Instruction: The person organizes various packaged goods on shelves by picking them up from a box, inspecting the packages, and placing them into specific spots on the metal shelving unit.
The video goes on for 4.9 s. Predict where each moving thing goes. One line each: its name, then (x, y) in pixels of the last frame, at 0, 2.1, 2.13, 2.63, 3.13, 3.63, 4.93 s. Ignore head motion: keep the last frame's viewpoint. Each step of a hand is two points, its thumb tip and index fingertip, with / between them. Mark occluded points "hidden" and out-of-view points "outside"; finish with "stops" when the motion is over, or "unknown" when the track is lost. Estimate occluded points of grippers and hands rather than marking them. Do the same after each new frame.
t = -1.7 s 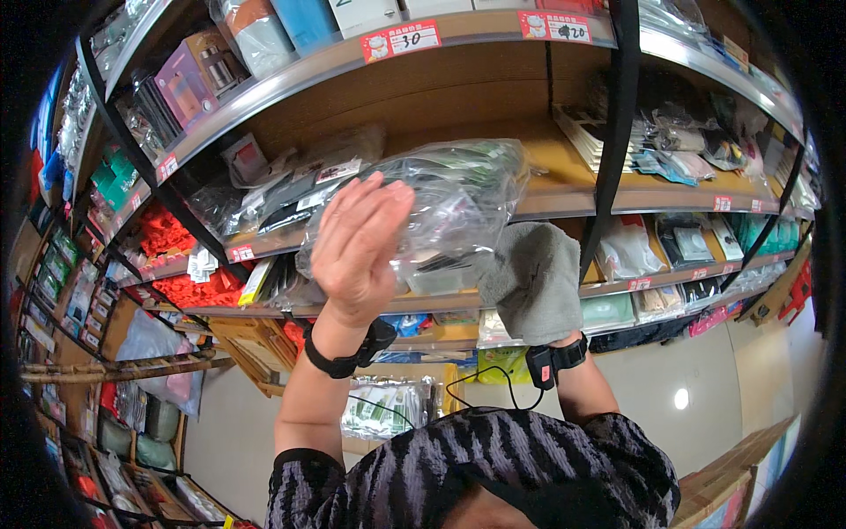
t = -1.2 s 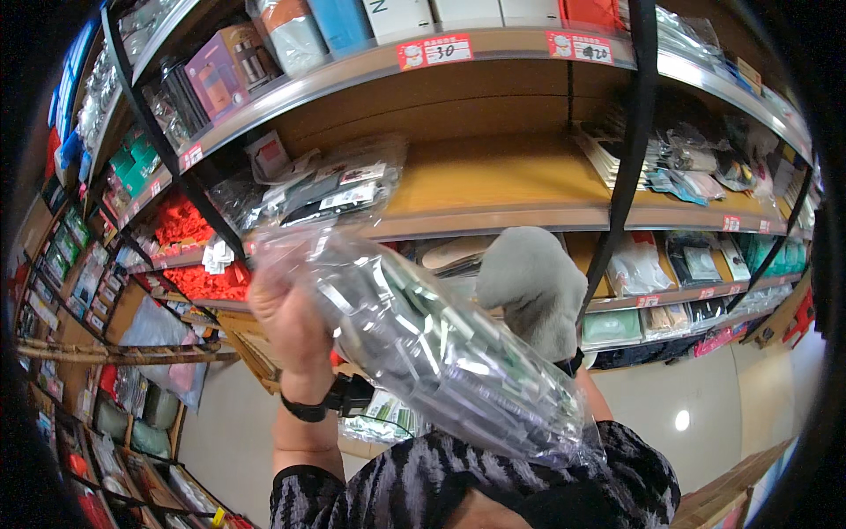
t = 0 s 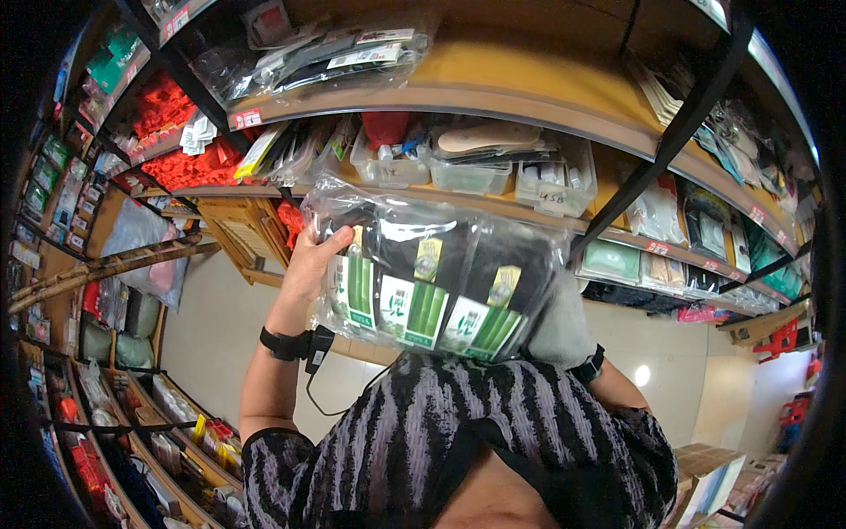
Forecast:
gray cleaning cloth: (562, 324) (522, 206) (521, 207) (436, 261) (404, 209) (498, 219) (440, 270)
bag of black socks with green labels: (436, 280) (408, 173) (407, 174) (362, 157) (342, 164) (369, 229) (368, 289)
left hand: (346, 231)/(348, 216) (296, 209)/(318, 186) (301, 208)/(323, 187) (270, 199)/(276, 173) (319, 224)/(313, 202) (260, 241)/(268, 216) (354, 243)/(369, 239)
right hand: (527, 307)/(519, 274) (530, 179)/(508, 165) (527, 181)/(505, 166) (445, 239)/(431, 228) (382, 228)/(379, 181) (479, 193)/(463, 188) (437, 256)/(428, 242)

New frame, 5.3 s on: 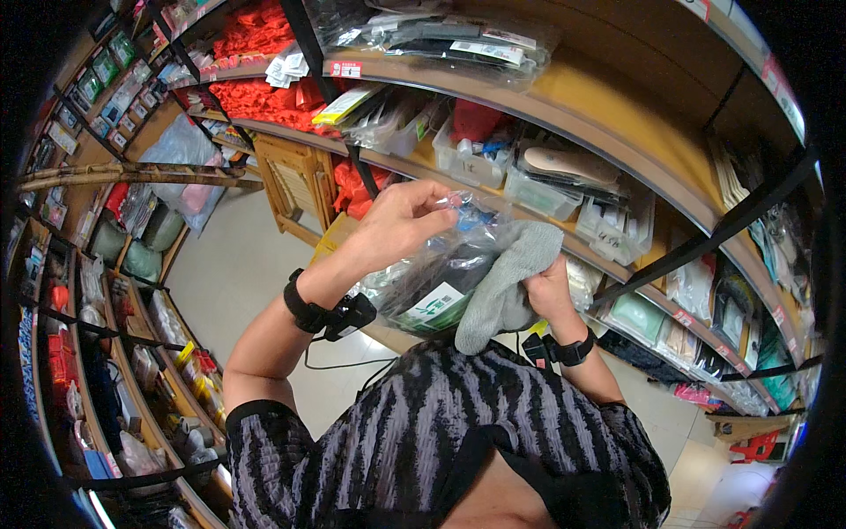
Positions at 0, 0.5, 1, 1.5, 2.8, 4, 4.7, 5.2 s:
gray cleaning cloth: (509, 280) (521, 277) (517, 249) (537, 231) (593, 305) (696, 195) (606, 127) (684, 171)
bag of black socks with green labels: (436, 275) (464, 269) (458, 237) (355, 267) (397, 300) (408, 289) stops
left hand: (452, 207)/(456, 212) (426, 239)/(427, 166) (423, 294)/(408, 245) (327, 295)/(321, 277) (377, 315)/(376, 322) (336, 267)/(334, 261) (364, 222)/(367, 206) (454, 176)/(453, 148)
right hand: (512, 265)/(509, 253) (536, 252)/(531, 242) (537, 213)/(533, 201) (570, 209)/(561, 202) (624, 276)/(613, 270) (689, 207)/(701, 193) (644, 105)/(632, 102) (678, 162)/(694, 160)

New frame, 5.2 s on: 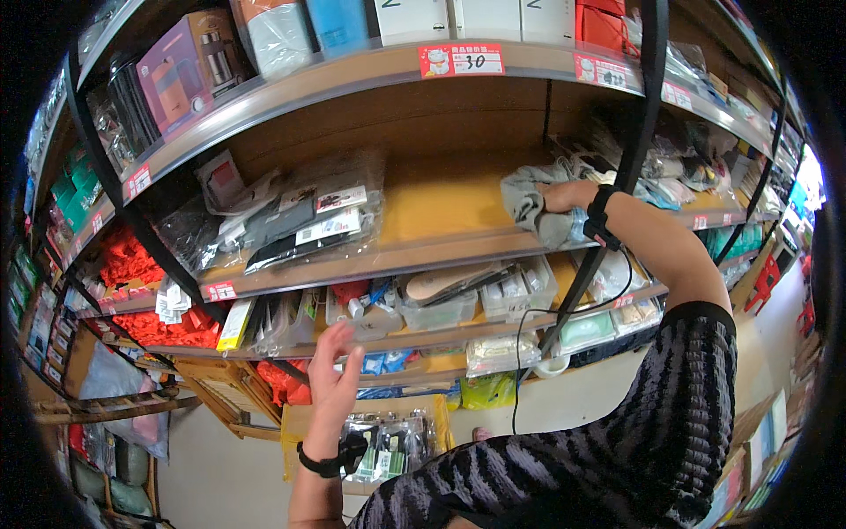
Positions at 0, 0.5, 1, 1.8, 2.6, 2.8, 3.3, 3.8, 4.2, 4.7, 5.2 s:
gray cleaning cloth: (535, 201) (506, 184) (423, 199) (492, 215) (518, 183) (501, 245) (500, 278) (478, 301) (482, 355) (426, 381) (439, 397)
packet of dark gray socks: (312, 212) (312, 212) (312, 212) (312, 212) (345, 173) (463, 192) (444, 282) (439, 325) (417, 324) (378, 333) (375, 370)
left hand: (357, 350)/(344, 327) (430, 284)/(420, 239) (428, 286)/(419, 239) (320, 246)/(314, 217) (317, 213)/(317, 224) (428, 248)/(418, 224) (434, 326)/(441, 301) (439, 357)/(426, 348) (388, 348)/(375, 334) (384, 375)/(373, 349) (360, 390)/(366, 365)
right hand: (526, 201)/(539, 183) (482, 168)/(478, 168) (395, 186)/(385, 179) (513, 220)/(489, 214) (541, 173)/(519, 163) (491, 245)/(482, 210) (486, 246)/(474, 232) (482, 274)/(474, 259) (450, 310)/(420, 301) (411, 390)/(396, 364) (425, 371)/(422, 347)

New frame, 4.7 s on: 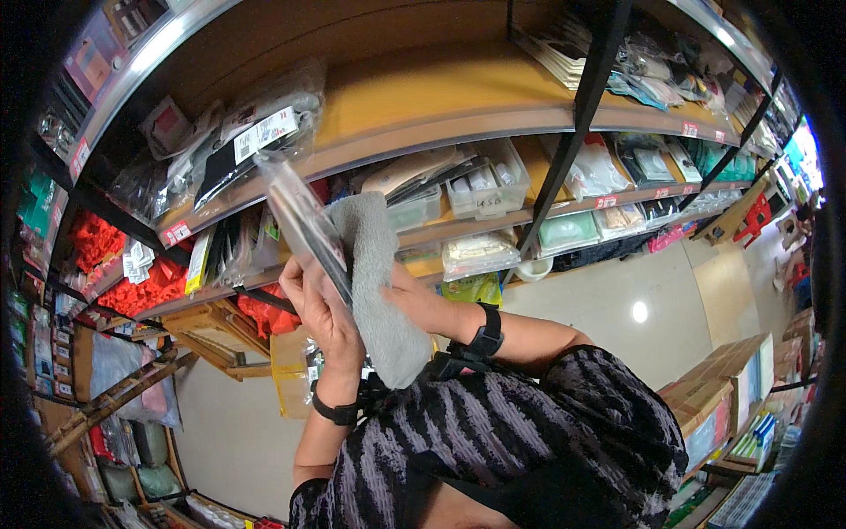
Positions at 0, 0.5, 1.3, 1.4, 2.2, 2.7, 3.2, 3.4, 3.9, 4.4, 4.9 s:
gray cleaning cloth: (379, 284) (398, 302) (380, 316) (409, 303) (462, 268) (458, 238) (475, 257) (479, 259) (374, 236) (403, 253) (352, 264)
packet of dark gray socks: (312, 235) (321, 278) (246, 365) (264, 354) (357, 363) (340, 368) (340, 368) (340, 368) hidden hidden hidden
packet of black dress socks: (246, 151) (246, 151) (246, 151) (246, 151) (246, 151) (246, 151) (235, 157) (220, 132) (363, 223) (371, 265) (296, 249)
left hand: (327, 282)/(316, 254) (306, 302)/(312, 274) (251, 376)/(253, 359) (278, 376)/(277, 364) (354, 383)/(350, 364) (269, 299)/(247, 279) (244, 164)/(243, 148) (196, 176)/(197, 168) (331, 259)/(326, 246) (359, 278)/(365, 268) (319, 309)/(279, 270)
right hand: (361, 296)/(347, 269) (378, 273)/(376, 248) (384, 290)/(372, 279) (415, 275)/(400, 267) (478, 230)/(467, 224) (449, 221)/(435, 191) (459, 260)/(467, 194) (448, 266)/(451, 202) (394, 207)/(380, 178) (396, 184)/(377, 195) (327, 332)/(319, 249)

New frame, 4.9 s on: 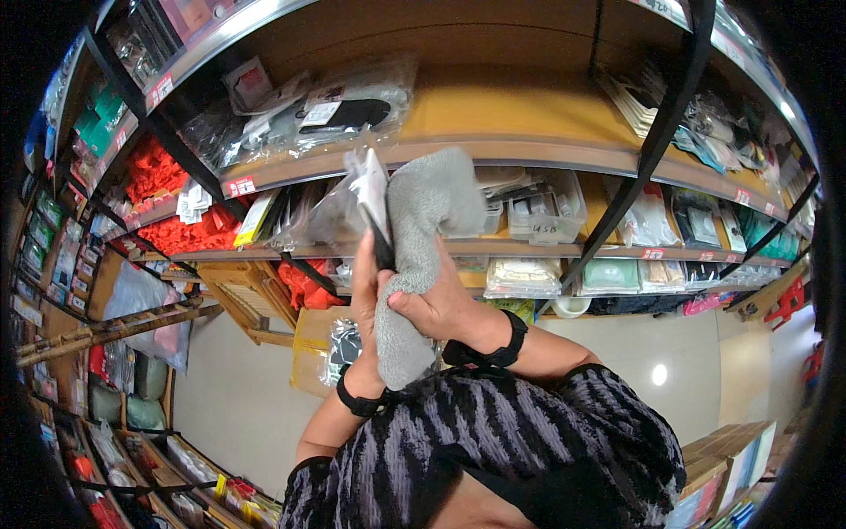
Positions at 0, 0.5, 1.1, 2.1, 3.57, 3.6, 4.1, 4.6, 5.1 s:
gray cleaning cloth: (420, 245) (404, 300) (410, 303) (401, 293) (458, 275) (458, 271) (482, 268) (491, 234) (400, 244)
packet of black dress socks: (375, 218) (328, 227) (287, 272) (303, 323) (338, 359) stops
packet of black low-cut socks: (344, 115) (344, 115) (344, 115) (344, 115) (344, 115) (344, 115) (337, 118) (318, 153) (364, 277)
left hand: (382, 275)/(354, 232) (294, 248)/(296, 220) (261, 273)/(267, 255) (297, 332)/(293, 323) (332, 356)/(318, 355) (324, 346)/(309, 344) (335, 145)/(338, 109) (273, 166)/(276, 145) (351, 291)/(361, 257)
right hand: (382, 298)/(393, 225) (388, 293)/(382, 258) (408, 278)/(394, 268) (393, 268)/(392, 255) (494, 226)/(472, 231) (499, 223)/(473, 229) (535, 225)/(497, 226) (530, 235)/(496, 211) (367, 280)/(384, 213)

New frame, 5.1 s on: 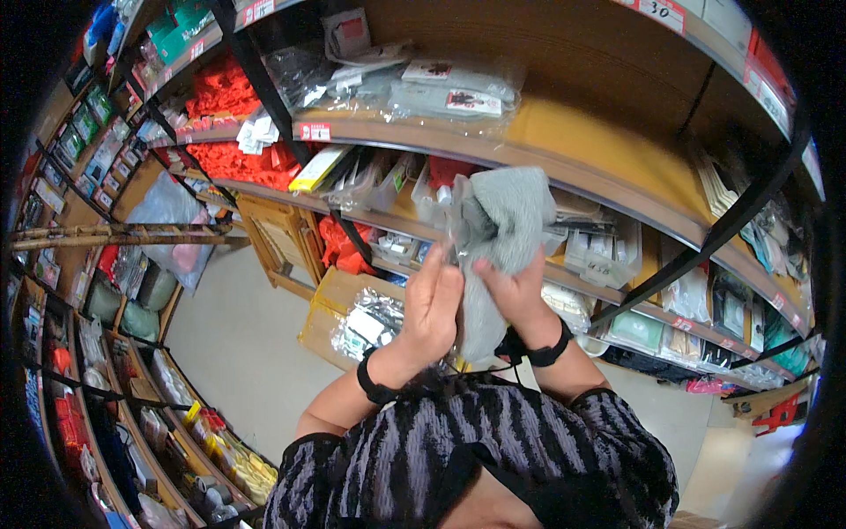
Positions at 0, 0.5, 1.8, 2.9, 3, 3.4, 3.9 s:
gray cleaning cloth: (502, 238) (478, 244) (439, 255) (419, 291) (428, 289) (494, 298) (533, 293)
packet of black low-cut socks: (456, 258) (431, 249) (368, 239) (345, 271) (347, 281) (375, 328) (398, 327)
left hand: (444, 267)/(454, 237) (425, 229)/(440, 242) (391, 256)/(352, 221) (352, 302)/(337, 277) (347, 305)/(334, 286) (373, 336)/(365, 330) (391, 342)/(377, 342)
right hand: (462, 262)/(493, 204) (478, 210)/(476, 192) (421, 285)/(427, 264) (402, 292)/(403, 279) (416, 285)/(415, 273) (504, 266)/(505, 257) (544, 263)/(547, 252)

